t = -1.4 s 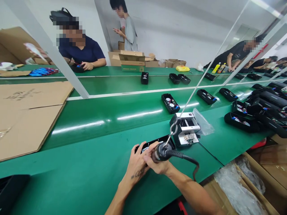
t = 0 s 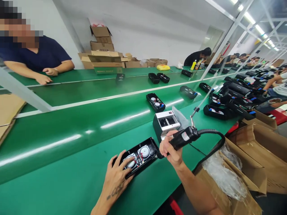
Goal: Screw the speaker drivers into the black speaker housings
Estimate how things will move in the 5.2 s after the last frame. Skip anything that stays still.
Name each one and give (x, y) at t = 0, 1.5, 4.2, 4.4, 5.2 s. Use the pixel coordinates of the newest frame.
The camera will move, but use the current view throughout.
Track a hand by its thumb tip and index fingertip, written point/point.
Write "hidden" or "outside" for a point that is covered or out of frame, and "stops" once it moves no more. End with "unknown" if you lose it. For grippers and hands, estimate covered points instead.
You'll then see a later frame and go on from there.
black corded electric screwdriver: (180, 140) (168, 147) hidden (154, 155) (170, 154)
left hand: (133, 171)/(133, 171) (135, 174)/(133, 173) (136, 173)/(136, 170) (136, 174)/(136, 170) (131, 189)/(135, 189)
right hand: (165, 143)/(168, 137) (150, 150)/(154, 143) unknown

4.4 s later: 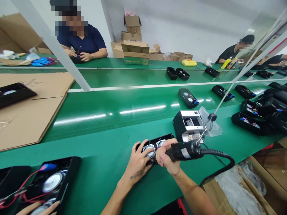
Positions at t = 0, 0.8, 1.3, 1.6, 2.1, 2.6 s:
black corded electric screwdriver: (182, 152) (205, 157) (206, 162) (208, 164) (200, 159) (183, 156)
left hand: (153, 162)/(154, 159) (154, 176)/(155, 176) (158, 178)/(160, 179) (156, 176)/(159, 179) (157, 172)/(153, 160) (145, 163)/(153, 154)
right hand: (160, 155)/(164, 147) (193, 153)/(196, 148) (189, 158)/(190, 154) (192, 158)/(193, 155) (197, 161)/(187, 145) (160, 156)/(165, 149)

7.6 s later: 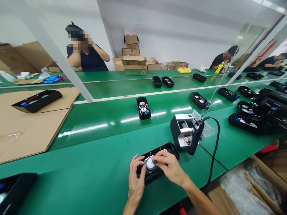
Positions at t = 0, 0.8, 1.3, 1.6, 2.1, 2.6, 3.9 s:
black speaker housing with two drivers: (156, 161) (157, 160) (159, 157) (154, 155) stops
left hand: (143, 165)/(145, 165) (153, 178)/(154, 170) (153, 174)/(154, 168) (150, 163)/(143, 161) (151, 162)/(144, 160) stops
right hand: (157, 161)/(150, 160) (163, 171)/(156, 175) (161, 170)/(153, 169) (157, 159)/(148, 155) (154, 161)/(150, 155) (154, 161)/(150, 154) (152, 161)/(148, 154)

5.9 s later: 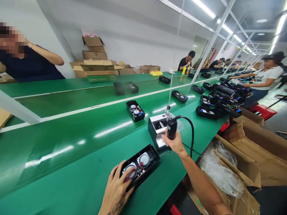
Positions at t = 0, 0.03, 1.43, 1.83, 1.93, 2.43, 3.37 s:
black corded electric screwdriver: (172, 132) (171, 134) hidden (139, 167) (139, 170) (141, 173) (177, 145)
black speaker housing with two drivers: (137, 168) (137, 168) (139, 166) (138, 166) (138, 166) (137, 167) (132, 173)
left hand: (134, 180)/(134, 181) (134, 180)/(134, 181) (138, 182)/(138, 175) (134, 179)/(139, 169) (133, 180)/(139, 168) (133, 180)/(136, 174) (141, 177)/(139, 177)

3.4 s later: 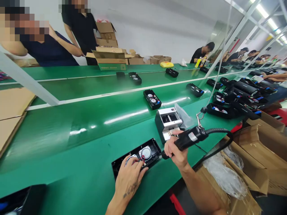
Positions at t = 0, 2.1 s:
black corded electric screwdriver: (186, 140) (185, 134)
left hand: (145, 165)/(144, 165) (128, 164)/(130, 162)
right hand: (169, 142)/(173, 135) (178, 139)/(188, 132)

